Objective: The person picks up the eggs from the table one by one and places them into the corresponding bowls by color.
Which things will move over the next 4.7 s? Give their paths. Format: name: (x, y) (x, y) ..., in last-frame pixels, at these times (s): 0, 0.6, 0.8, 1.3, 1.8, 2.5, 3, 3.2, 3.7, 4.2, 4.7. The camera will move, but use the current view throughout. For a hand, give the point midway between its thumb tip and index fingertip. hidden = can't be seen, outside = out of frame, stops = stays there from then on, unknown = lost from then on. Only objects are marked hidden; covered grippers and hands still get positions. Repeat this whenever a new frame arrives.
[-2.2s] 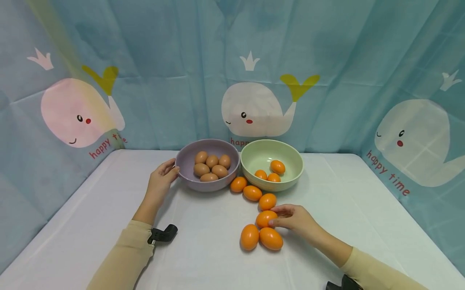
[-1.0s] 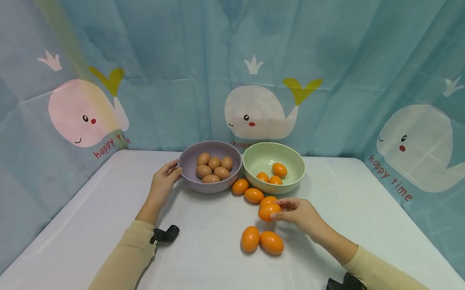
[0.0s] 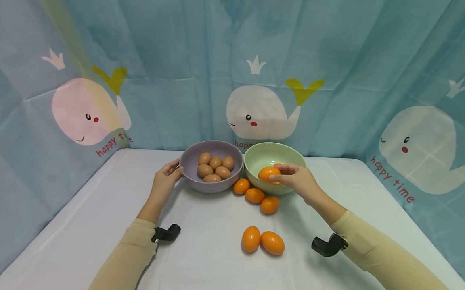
orange egg: (269, 175) (263, 165) (263, 163) (259, 161) (258, 163) (257, 167) stops
right hand: (268, 172) (261, 164) (260, 161) (257, 159) (255, 162) (255, 165) (256, 167) (256, 167) (258, 166) (261, 175) (269, 200)

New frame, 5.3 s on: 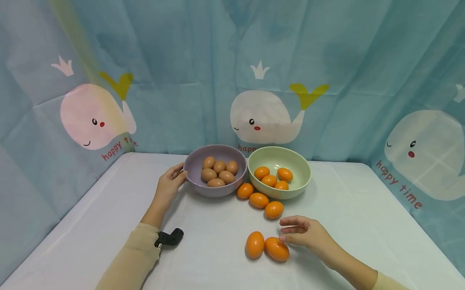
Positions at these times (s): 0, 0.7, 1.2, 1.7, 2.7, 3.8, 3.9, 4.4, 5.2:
orange egg: (277, 249) (276, 249) (276, 249) (279, 242) (279, 181) (271, 162) (271, 161) (270, 160) (270, 166)
right hand: (276, 232) (273, 246) (272, 249) (275, 240) (277, 179) (268, 160) (268, 159) (268, 159) (267, 164)

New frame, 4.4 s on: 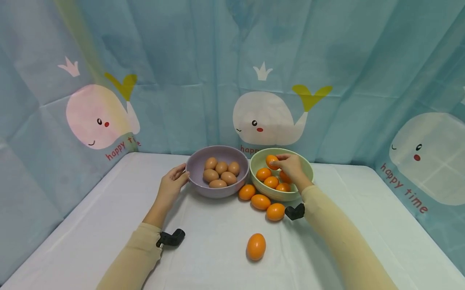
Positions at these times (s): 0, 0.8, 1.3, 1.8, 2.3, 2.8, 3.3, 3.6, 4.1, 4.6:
right hand: (270, 160) (269, 165) (269, 167) (271, 159) (268, 182) (257, 209) (250, 228) (250, 237) (249, 246) (249, 248)

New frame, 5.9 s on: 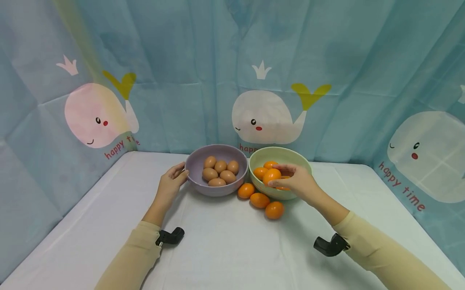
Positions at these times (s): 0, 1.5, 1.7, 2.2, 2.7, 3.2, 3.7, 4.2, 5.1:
orange egg: (272, 178) (284, 164) (283, 167) (281, 169) stops
right hand: (266, 176) (279, 163) (279, 165) (279, 167) (279, 169) (278, 163) (277, 174) (275, 195) (273, 212)

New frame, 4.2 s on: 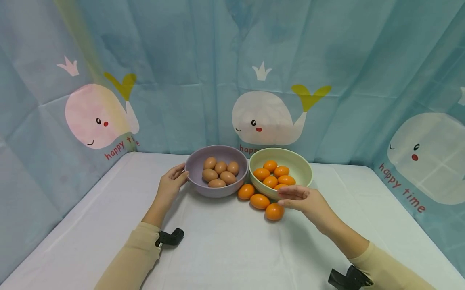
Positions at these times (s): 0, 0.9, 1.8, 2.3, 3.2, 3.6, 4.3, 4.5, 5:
orange egg: (274, 212) (274, 212) (274, 211) (274, 213) (278, 197) (280, 180) (276, 169) stops
right hand: (275, 197) (273, 213) (275, 213) (271, 213) (275, 195) (277, 178) (273, 167) stops

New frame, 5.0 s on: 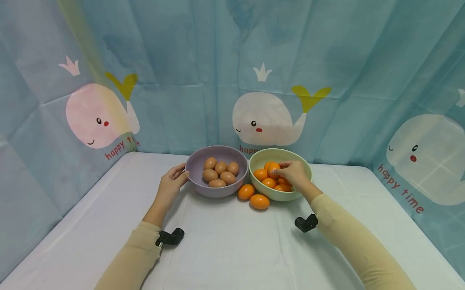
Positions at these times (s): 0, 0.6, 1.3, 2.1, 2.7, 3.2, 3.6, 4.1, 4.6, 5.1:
right hand: (271, 168) (271, 173) (272, 175) (274, 166) (270, 186) (265, 203) (265, 211) (264, 209) (261, 208) (256, 208)

